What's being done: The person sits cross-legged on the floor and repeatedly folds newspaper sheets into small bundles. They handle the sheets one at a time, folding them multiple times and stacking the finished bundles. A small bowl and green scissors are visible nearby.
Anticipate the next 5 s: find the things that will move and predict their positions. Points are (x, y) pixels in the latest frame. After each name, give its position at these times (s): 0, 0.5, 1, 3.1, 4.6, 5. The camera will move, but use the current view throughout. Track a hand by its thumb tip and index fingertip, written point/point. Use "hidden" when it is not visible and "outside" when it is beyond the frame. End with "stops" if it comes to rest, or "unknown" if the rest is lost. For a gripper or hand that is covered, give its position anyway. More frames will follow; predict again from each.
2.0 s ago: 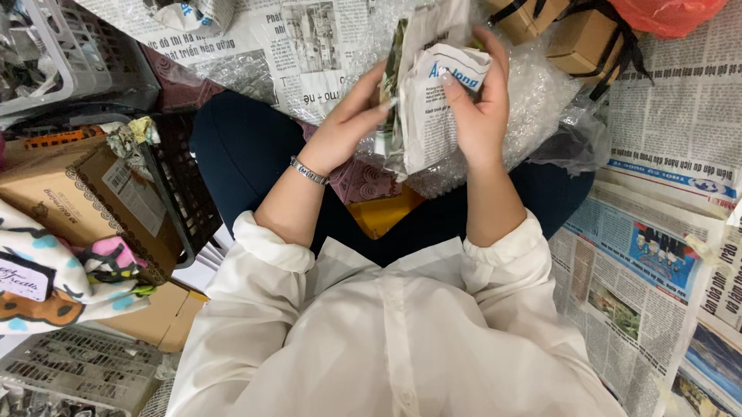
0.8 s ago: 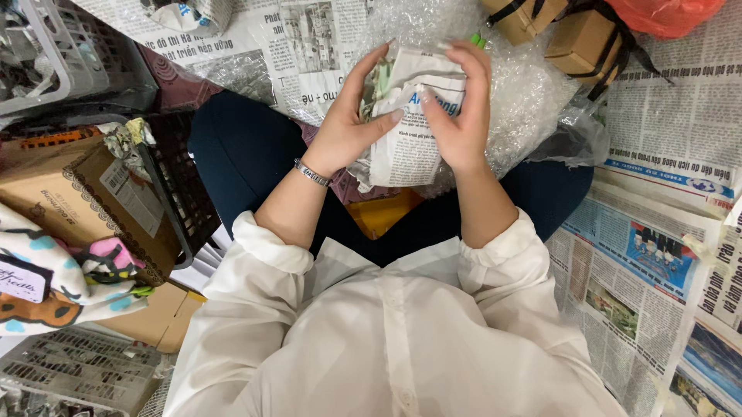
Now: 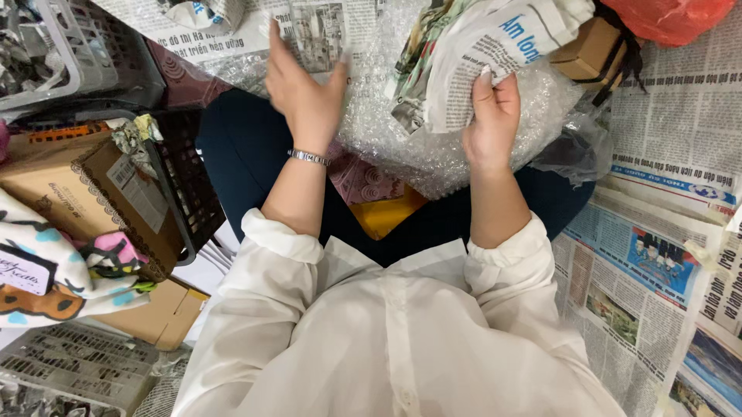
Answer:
stack of folded newspaper sheets: (475, 58) (452, 110) (432, 61) (400, 63) (405, 47) (402, 46)
folded newspaper piece with dark photo: (319, 37) (278, 21) (373, 81) hidden hidden hidden
left hand: (341, 59)/(275, 26) (308, 57)/(305, 40) (367, 92)/(370, 66) outside unknown
right hand: (483, 75)/(479, 58) (447, 113)/(451, 86) (448, 81)/(465, 49) (409, 77)/(416, 29) (406, 60)/(416, 19) (407, 65)/(416, 18)

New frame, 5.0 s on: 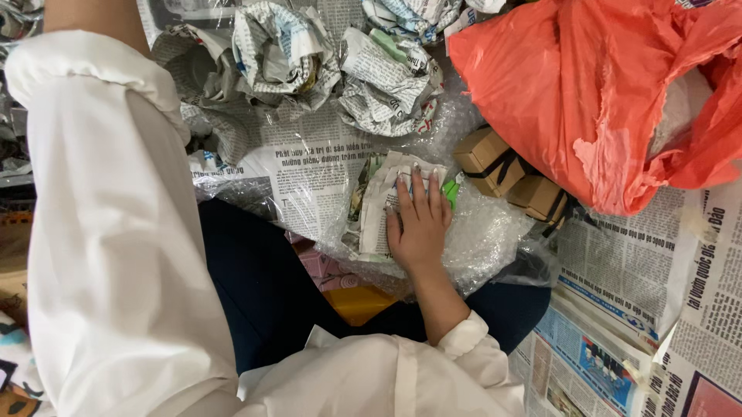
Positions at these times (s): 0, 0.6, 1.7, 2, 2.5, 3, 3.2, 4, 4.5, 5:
stack of folded newspaper sheets: (388, 204) (391, 213) (386, 249) (387, 251) (389, 259) (410, 272) stops
newspaper sheet with blue headline: hidden hidden (318, 187) (315, 188) (319, 185) (398, 238) (394, 240) (395, 273) (389, 269) (390, 248)
right hand: (392, 211)/(401, 179) (392, 215)/(401, 183) (388, 221)/(395, 189) (388, 220)/(396, 189) (388, 232)/(397, 199) (393, 260)/(421, 221) (396, 254)/(416, 232) (426, 263)/(409, 233) (365, 309)/(425, 251) (419, 267)/(457, 226)

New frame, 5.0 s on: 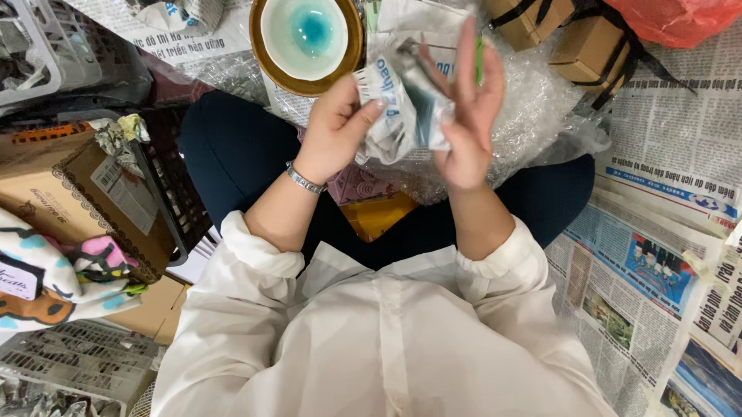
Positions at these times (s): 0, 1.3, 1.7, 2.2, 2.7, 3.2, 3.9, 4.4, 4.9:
newspaper sheet with blue headline: (401, 104) (342, 63) (369, 104) (394, 122) (403, 111) (422, 99) (402, 79) (379, 75) (414, 86)
left hand: (380, 104)/(381, 86) (270, 66)/(287, 33) (346, 96)/(351, 76) (371, 118)/(363, 69) (367, 102)/(367, 92) (384, 136)/(386, 103) (357, 82)/(353, 66) (335, 69)/(333, 54) (365, 88)/(365, 77)
right hand: (437, 125)/(484, 52) (373, 173)/(380, 126) (378, 137)/(377, 99) (421, 113)/(423, 96) (449, 92)/(439, 83) (487, 81)/(469, 83) (433, 91)/(432, 71) (420, 102)/(417, 88) (462, 88)/(450, 88)

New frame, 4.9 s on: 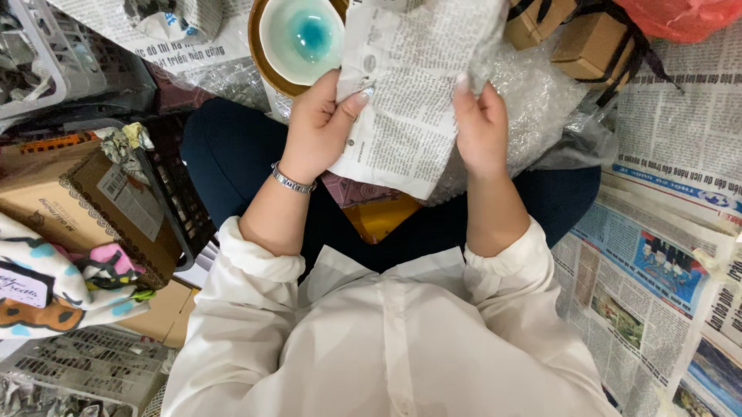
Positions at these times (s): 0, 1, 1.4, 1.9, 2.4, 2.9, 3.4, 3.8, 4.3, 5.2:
newspaper sheet with blue headline: (412, 90) (418, 88) (404, 151) (397, 122) (403, 140) (390, 161) (398, 102) (405, 109) (413, 129) (426, 94)
left hand: (362, 94)/(361, 84) (372, 112)/(378, 99) (365, 123)/(370, 104) (348, 96)/(365, 67) (373, 136)/(359, 47) (374, 148)/(378, 63) (381, 138)/(389, 109) (384, 142)/(395, 124) (359, 118)/(387, 103) (377, 127)/(379, 88)
right hand: (460, 90)/(449, 91) (492, 81)/(486, 64) (470, 128)/(456, 122) (469, 127)/(457, 124) (471, 142)/(501, 48) (425, 169)/(417, 140) (429, 125)/(430, 86) (426, 133)/(428, 108) (435, 122)/(431, 119) (475, 89)/(478, 68)

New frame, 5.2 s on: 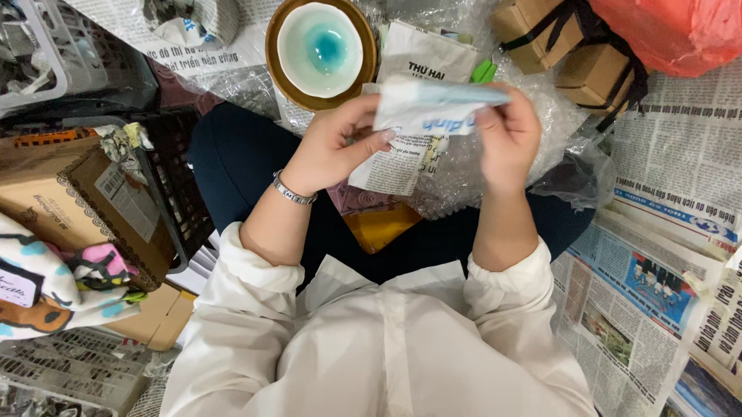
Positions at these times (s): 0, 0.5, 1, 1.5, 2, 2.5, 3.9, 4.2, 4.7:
stack of folded newspaper sheets: (417, 72) (417, 72) (417, 72) (417, 72) (422, 116) (407, 207) (403, 150) (408, 194) (415, 177)
newspaper sheet with blue headline: (438, 109) (408, 149) (417, 108) (414, 97) (430, 122) hidden hidden hidden hidden
left hand: (389, 139)/(394, 101) (387, 134)/(406, 101) (427, 157)/(428, 103) (432, 169)/(418, 102) (437, 189)/(411, 96) (400, 214)/(363, 130) (378, 186)/(357, 118) (382, 218)/(350, 111) (390, 205)/(363, 109)
right hand: (486, 107)/(490, 87) (437, 128)/(416, 100) (472, 79)/(483, 50) (427, 110)/(464, 78) (431, 135)/(434, 123) (436, 192)/(441, 166) (436, 167)/(447, 143) (442, 184)/(447, 151) (428, 176)/(438, 143)

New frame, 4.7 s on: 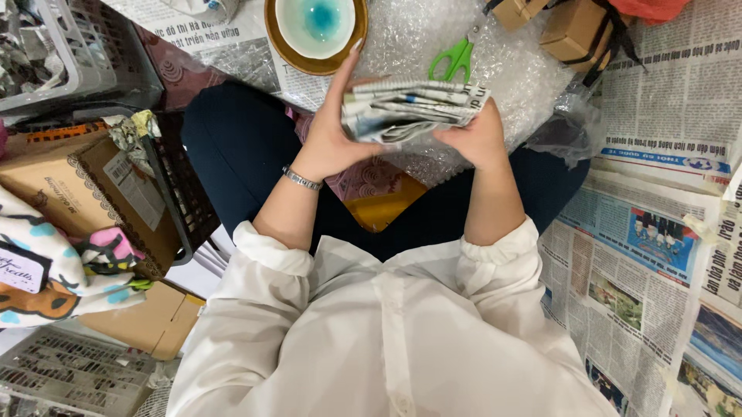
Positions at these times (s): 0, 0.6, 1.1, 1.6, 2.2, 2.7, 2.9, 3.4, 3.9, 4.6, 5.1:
stack of folded newspaper sheets: (413, 108) (416, 109) (413, 98) (383, 66) (410, 52) (438, 45) (439, 44) (434, 50) (432, 48) (417, 54) (468, 29)
newspaper sheet with blue headline: hidden hidden hidden (380, 81) (404, 58) (423, 48) (424, 49) (414, 56) (415, 56) (447, 27) (412, 54)
green-handled scissors: (457, 56) (457, 56) (457, 56) (467, 57) (501, 82) (453, 73) stops
left hand: (389, 153)/(358, 53) (382, 124)/(383, 83) (384, 112)/(383, 76) (363, 98)/(363, 83) (392, 83)/(386, 69) (418, 96)/(377, 52) (372, 96)/(361, 66) (324, 65)/(317, 43) (360, 80)/(347, 44) (390, 115)/(401, 83) (392, 127)/(389, 81)
right hand: (426, 131)/(433, 96) (428, 121)/(434, 74) (437, 109)/(432, 90) (464, 80)/(477, 50) (478, 99)/(517, 64) (442, 83)/(450, 50) (442, 76)/(449, 43) (391, 103)/(404, 48) (396, 107)/(426, 31) (468, 57)/(452, 51) (463, 71)/(453, 71)

